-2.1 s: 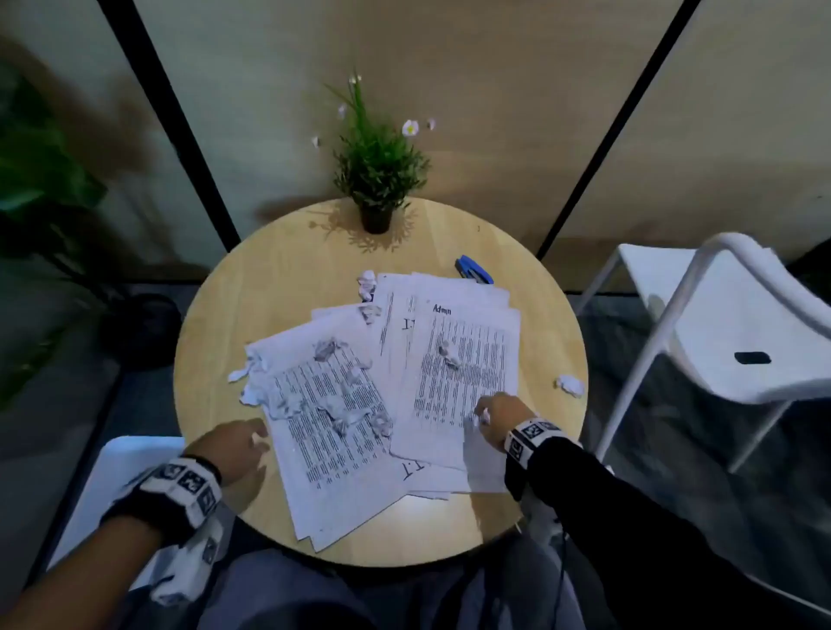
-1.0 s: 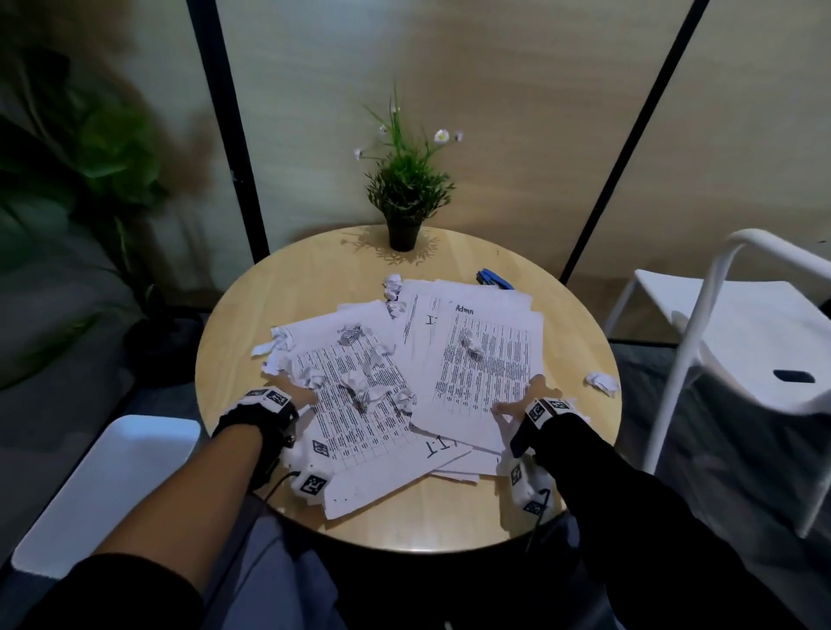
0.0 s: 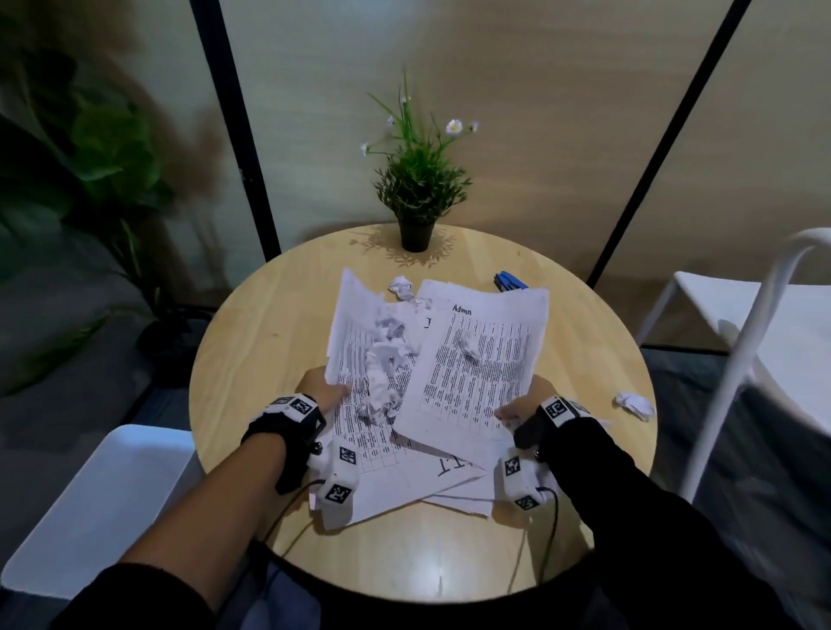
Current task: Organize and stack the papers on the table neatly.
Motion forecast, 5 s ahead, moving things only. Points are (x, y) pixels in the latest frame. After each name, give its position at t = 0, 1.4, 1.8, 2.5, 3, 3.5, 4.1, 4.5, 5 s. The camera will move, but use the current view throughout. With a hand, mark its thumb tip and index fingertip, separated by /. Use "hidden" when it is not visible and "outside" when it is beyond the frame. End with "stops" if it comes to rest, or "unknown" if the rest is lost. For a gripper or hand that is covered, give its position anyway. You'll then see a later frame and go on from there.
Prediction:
stack of printed papers: (428, 390) (417, 362) (422, 315) (432, 212) (448, 157) (470, 143) (470, 141) (472, 140) (467, 131)
left hand: (349, 386)/(336, 383) (369, 349)/(334, 341) (358, 322)/(337, 307) (362, 231)/(338, 228) (408, 223)/(363, 196) (436, 255)/(378, 180) (416, 199)/(375, 187) (397, 178)/(329, 170) (415, 188)/(383, 184)
right hand: (497, 414)/(514, 398) (469, 360)/(481, 355) (465, 335)/(482, 315) (457, 241)/(473, 253) (474, 186)/(497, 182) (484, 183)/(501, 177) (477, 187)/(503, 193) (501, 185)/(534, 174) (501, 168)/(522, 137)

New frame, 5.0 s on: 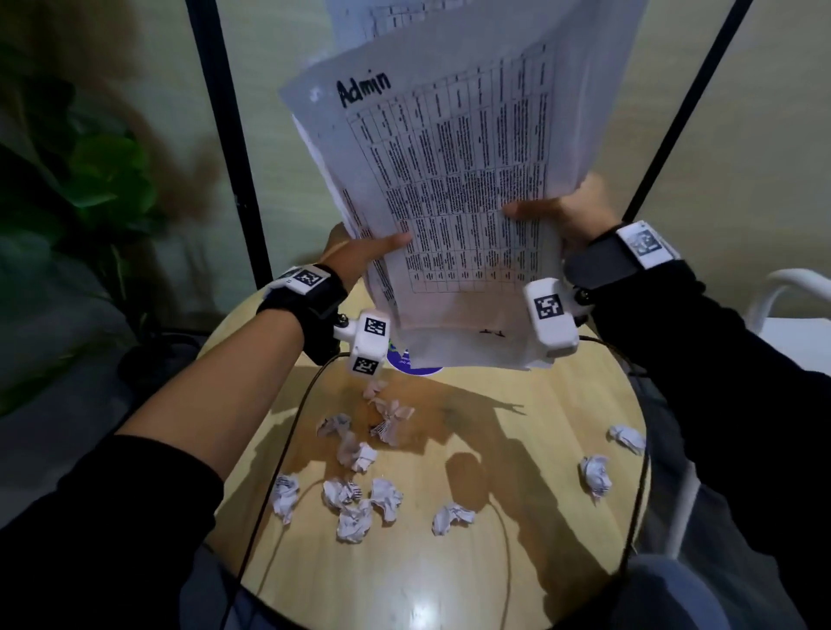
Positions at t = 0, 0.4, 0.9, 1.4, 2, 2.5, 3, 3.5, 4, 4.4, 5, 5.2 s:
stack of printed papers: (467, 175) (486, 198) (496, 231) (495, 278) (488, 295) (497, 274) (501, 254) (485, 237) (484, 245) (492, 310) (461, 423) (465, 395)
left hand: (419, 229)/(384, 221) (428, 239)/(383, 214) (436, 207)/(398, 195) (439, 244)/(425, 225) (461, 276)/(427, 255) (440, 254)/(404, 238) (387, 234)/(391, 223) (400, 166)/(418, 190) (426, 226)/(406, 220) (405, 324)/(407, 291) (392, 413)/(381, 384) (396, 394)/(380, 362)
right hand: (503, 214)/(522, 185) (516, 226)/(539, 212) (559, 209)/(579, 196) (553, 244)/(572, 231) (517, 298)/(535, 275) (531, 263)/(551, 255) (540, 229)/(556, 228) (534, 207)/(548, 192) (507, 276)/(529, 254) (521, 339)/(543, 302) (500, 441)/(519, 414) (507, 421)/(530, 386)

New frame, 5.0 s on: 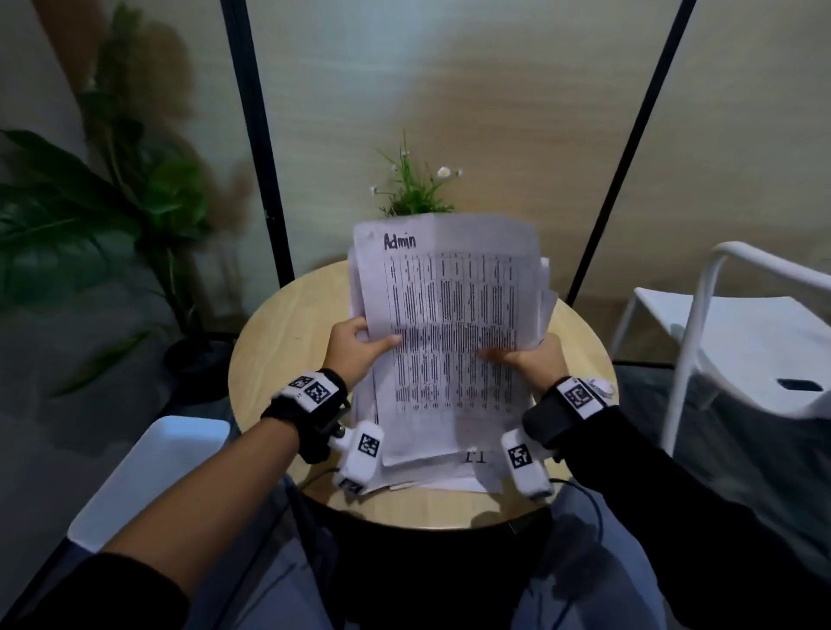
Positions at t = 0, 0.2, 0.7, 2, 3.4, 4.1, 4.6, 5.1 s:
stack of printed papers: (451, 344) (452, 320) (460, 304) (444, 334) (438, 353) (440, 362) (441, 341) (452, 315)
left hand: (399, 338)/(391, 321) (401, 320)/(390, 301) (400, 310)/(393, 279) (384, 332)/(346, 278) (389, 332)/(367, 297) (375, 313)/(357, 313) (384, 308)/(381, 306) (411, 304)/(395, 310)
right hand: (478, 354)/(492, 336) (481, 335)/(499, 313) (500, 299)/(518, 279) (484, 338)/(499, 319) (488, 328)/(500, 306) (514, 321)/(523, 302) (492, 319)/(513, 290) (491, 308)/(506, 292)

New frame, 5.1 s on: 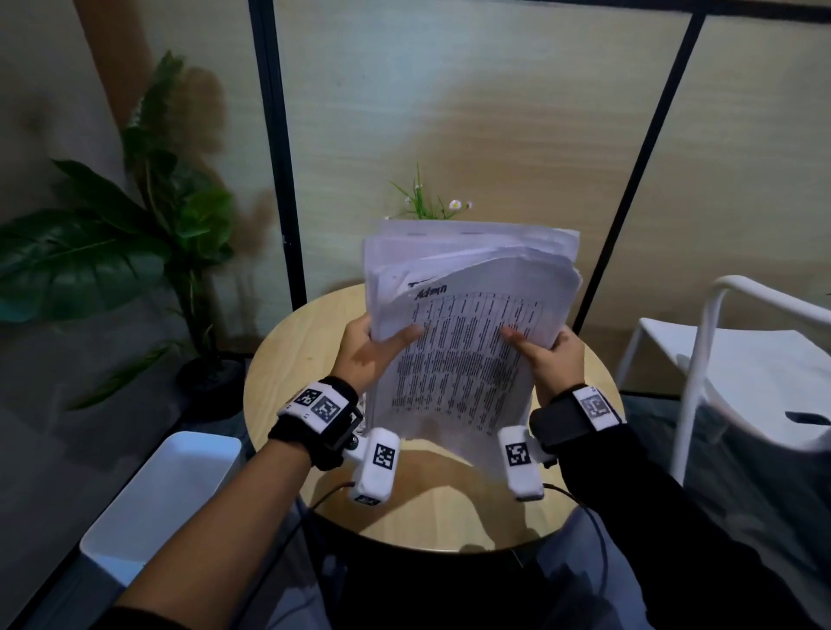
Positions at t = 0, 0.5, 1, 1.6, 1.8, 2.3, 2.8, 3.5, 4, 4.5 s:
stack of printed papers: (465, 338) (455, 364) (450, 375) (452, 343) (447, 373) (446, 377) (440, 344) (435, 343) (455, 346) (444, 388)
left hand: (427, 326)/(411, 332) (411, 349)/(396, 322) (406, 341)/(391, 327) (405, 303)/(389, 282) (409, 327)/(391, 311) (401, 368)/(391, 346) (383, 323)/(373, 308) (382, 307)/(292, 220) (406, 311)/(394, 323) (400, 354)/(382, 325)
right hand: (501, 332)/(516, 318) (492, 354)/(508, 333) (480, 362)/(504, 337) (493, 330)/(517, 304) (487, 354)/(513, 327) (486, 380)/(502, 349) (487, 348)/(502, 327) (507, 350)/(513, 358) (537, 322)/(553, 296) (479, 362)/(495, 338)

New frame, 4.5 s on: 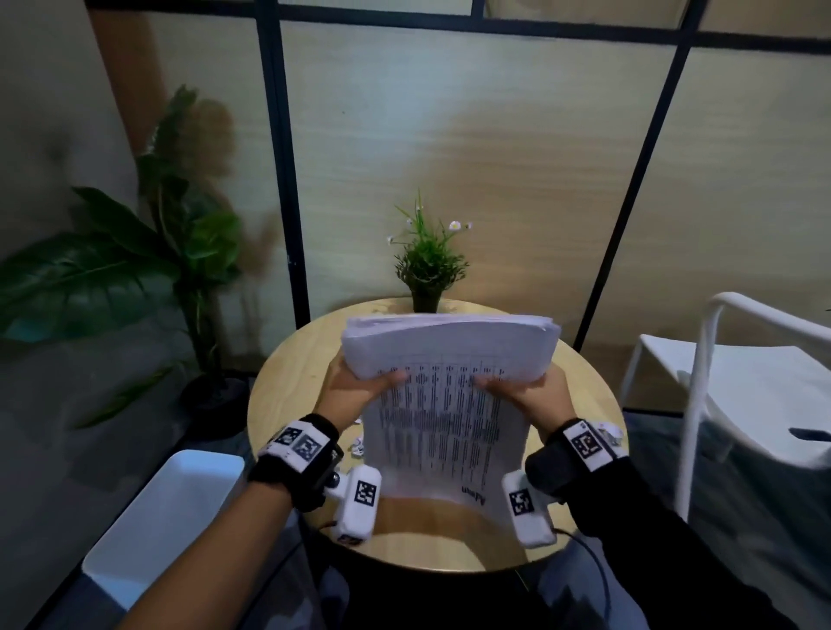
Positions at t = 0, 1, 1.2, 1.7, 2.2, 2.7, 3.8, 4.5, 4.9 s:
stack of printed papers: (445, 405) (446, 387) (447, 376) (443, 396) (412, 334) (402, 328) (459, 320) (453, 377) (445, 389)
left hand: (403, 372)/(385, 344) (389, 355)/(372, 340) (376, 351)/(362, 333) (383, 394)/(372, 378) (362, 365)/(358, 350) (359, 369)/(350, 368) (394, 298)/(392, 291) (386, 363)/(378, 353) (374, 307)/(376, 300)
right hand: (480, 380)/(495, 356) (481, 383)/(500, 359) (488, 366)/(510, 341) (481, 411)/(487, 391) (485, 418)/(489, 410) (496, 387)/(500, 382) (511, 314)/(571, 270) (503, 374)/(508, 358) (503, 350)/(509, 331)

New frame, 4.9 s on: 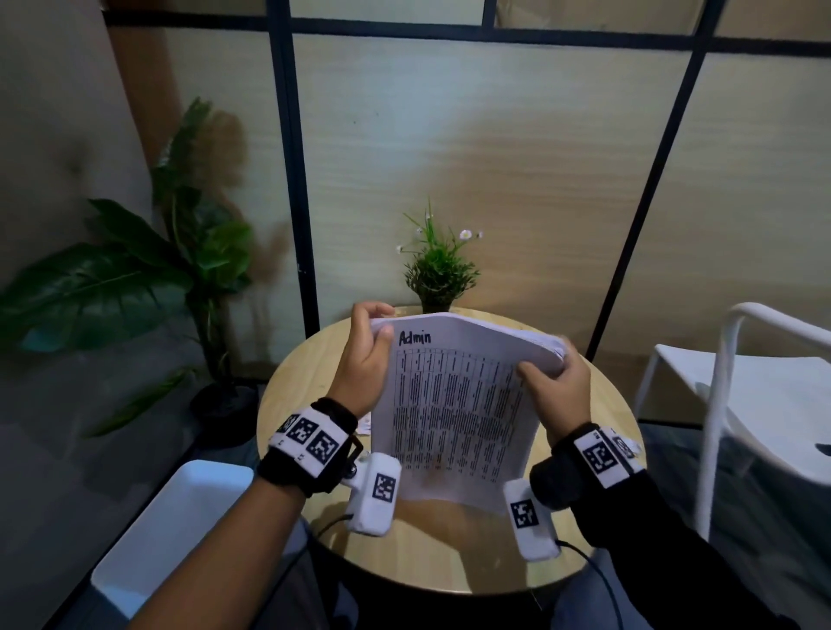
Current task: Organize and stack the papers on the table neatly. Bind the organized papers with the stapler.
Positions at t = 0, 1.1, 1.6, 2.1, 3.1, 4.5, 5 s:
stack of printed papers: (457, 405) (427, 370) (433, 377) (441, 384) (435, 416) (447, 416) (440, 415)
blue stapler: hidden (518, 346) (511, 354) (529, 348) (434, 295) (330, 314) (332, 319)
left hand: (385, 321)/(387, 313) (383, 347)/(377, 322) unknown
right hand: (517, 365)/(524, 345) (522, 352)/(530, 345) (516, 366)/(519, 352) (522, 361)/(536, 366) (396, 280)/(427, 261) (329, 327)/(338, 309) (329, 333)/(341, 313)

